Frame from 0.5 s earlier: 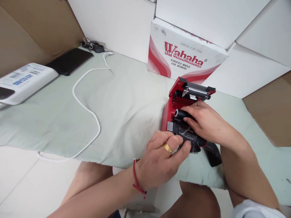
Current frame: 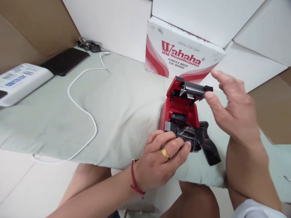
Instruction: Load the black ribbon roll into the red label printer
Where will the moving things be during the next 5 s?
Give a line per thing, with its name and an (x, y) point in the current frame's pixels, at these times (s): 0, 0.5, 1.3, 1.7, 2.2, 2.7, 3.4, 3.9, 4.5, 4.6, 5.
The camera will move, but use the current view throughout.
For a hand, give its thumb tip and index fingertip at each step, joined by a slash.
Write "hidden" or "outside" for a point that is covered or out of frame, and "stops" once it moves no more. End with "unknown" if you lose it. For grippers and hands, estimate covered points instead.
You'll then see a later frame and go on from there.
black ribbon roll: (179, 119) (189, 131) (189, 131) (185, 139) (185, 121) (161, 117) (145, 115) (149, 117) (139, 121) stops
black ribbon roll: (207, 139) (207, 139) (207, 139) (207, 139) (207, 139) (207, 139) (205, 127) (226, 147) (184, 115) (185, 116) (181, 115)
red label printer with hinged lid: (182, 114) (183, 118) (184, 119) (184, 118) (183, 116) stops
left hand: (179, 151)/(190, 146) (169, 145)/(189, 137) (168, 123)/(165, 98) (165, 123)/(161, 93) (165, 118)/(161, 108) (150, 102)/(162, 111) (145, 118)/(140, 107) (154, 123)/(158, 111) (177, 149)/(189, 145) (178, 151)/(189, 149) (182, 155)/(190, 154)
right hand: (205, 96)/(206, 75) (204, 124)/(189, 119) (209, 136)/(189, 127) (213, 159)/(182, 148) (198, 123)/(189, 122) (183, 157)/(162, 146) (203, 128)/(198, 122) (229, 145)/(215, 140) (185, 118)/(182, 115) (186, 118)/(184, 114) (181, 116)/(179, 114)

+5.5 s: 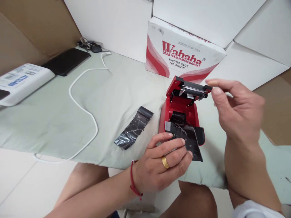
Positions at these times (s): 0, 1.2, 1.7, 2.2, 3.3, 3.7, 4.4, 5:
black ribbon roll: (140, 121) (140, 121) (140, 121) (140, 121) (146, 119) (144, 114) (173, 150) (187, 116)
black ribbon roll: (179, 118) (191, 138) (184, 142) (181, 119) (184, 117) (225, 116) (212, 147) (212, 147)
left hand: (184, 158)/(192, 158) (153, 127)/(178, 108) (169, 123)/(159, 92) (168, 122)/(162, 95) (145, 118)/(150, 112) (147, 107)/(144, 104) (173, 161)/(175, 140) (167, 153)/(188, 139)

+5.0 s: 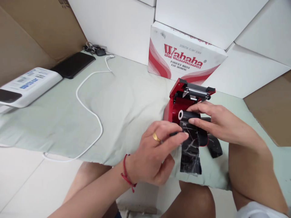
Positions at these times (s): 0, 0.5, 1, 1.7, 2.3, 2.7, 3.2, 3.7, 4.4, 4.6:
black ribbon roll: (189, 117) (183, 118) (183, 122) (188, 128) (183, 139) (183, 120) (190, 109) (160, 116) (148, 117) (149, 116)
black ribbon roll: (214, 145) (214, 145) (214, 145) (214, 145) (214, 145) (214, 145) (214, 145) (214, 145) (207, 123) (208, 125)
left hand: (171, 153)/(191, 138) (184, 147)/(193, 144) (185, 151)/(194, 147) (156, 126)/(177, 115) (172, 123)/(168, 97) (170, 124)/(169, 101) (168, 115)/(164, 111) unknown
right hand: (190, 118)/(185, 114) (187, 115)/(182, 116) (208, 102)/(201, 96) (206, 127)/(198, 131) (203, 148)/(183, 135) (201, 145)/(180, 132) (201, 104)/(198, 114) (179, 168)/(157, 158) (204, 124)/(198, 120) (204, 128)/(197, 125)

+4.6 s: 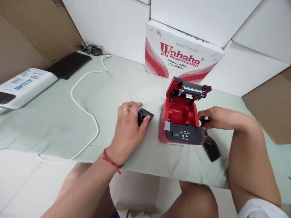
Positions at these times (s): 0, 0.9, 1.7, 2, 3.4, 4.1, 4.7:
black ribbon roll: (145, 116) (136, 124) stops
black ribbon roll: (205, 124) (183, 112) (176, 120) (177, 120) (181, 140) (181, 141) (183, 143)
left hand: (146, 115)/(142, 105) (175, 149)/(185, 142) (174, 152)/(187, 150) (177, 154)/(189, 152) (165, 122)/(169, 98) (174, 125)/(178, 97) (172, 124)/(167, 101)
right hand: (202, 127)/(194, 124) (181, 114)/(175, 109) (207, 95)/(197, 95) (202, 95)/(196, 86) (187, 141)/(176, 129) (194, 150)/(181, 134) (186, 146)/(180, 129)

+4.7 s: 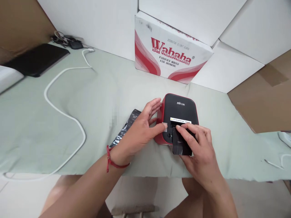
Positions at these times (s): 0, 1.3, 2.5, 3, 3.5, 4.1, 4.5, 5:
black ribbon roll: (130, 122) (130, 122) (140, 124) (134, 98) (179, 138) (182, 119) (177, 121) (176, 123)
black ribbon roll: (181, 141) (176, 123) (198, 122) stops
left hand: (169, 124)/(162, 100) (167, 129)/(165, 93) (142, 119)/(144, 115) (136, 94)/(144, 93) (187, 137)/(181, 123) (156, 133)/(171, 126) (180, 147)/(186, 147) (180, 154)/(191, 157)
right hand: (183, 143)/(177, 128) (194, 147)/(185, 141) (207, 160)/(194, 150) (231, 170)/(221, 172) (193, 149)/(187, 130) (186, 119)/(182, 114) (184, 119)/(179, 115) (216, 100)/(213, 88)

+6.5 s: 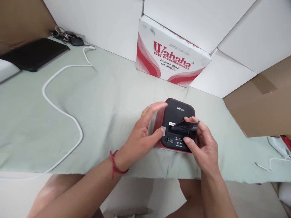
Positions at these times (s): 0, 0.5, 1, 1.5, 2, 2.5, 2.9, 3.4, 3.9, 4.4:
black ribbon roll: (183, 128) (178, 126) (189, 116) (142, 110) (142, 122) (142, 119) (133, 124) stops
black ribbon roll: (195, 124) (195, 124) (195, 124) (195, 124) (195, 126) (229, 142) (187, 125) (175, 120) (174, 125) (174, 126)
left hand: (163, 128)/(167, 106) (165, 129)/(159, 99) (161, 112)/(160, 116) (154, 105)/(151, 118) (141, 121)/(137, 115) (150, 119)/(150, 111) (164, 153)/(180, 140) (169, 155)/(183, 155) (173, 154)/(186, 154) (171, 158)/(187, 157)
right hand: (184, 137)/(189, 119) (189, 137)/(182, 134) (205, 116)/(200, 119) (157, 179)/(141, 172) (193, 125)/(192, 120) (228, 149)/(223, 135) (188, 128)/(184, 117) (175, 121)/(169, 113) (227, 106)/(225, 98) (221, 111)/(202, 109)

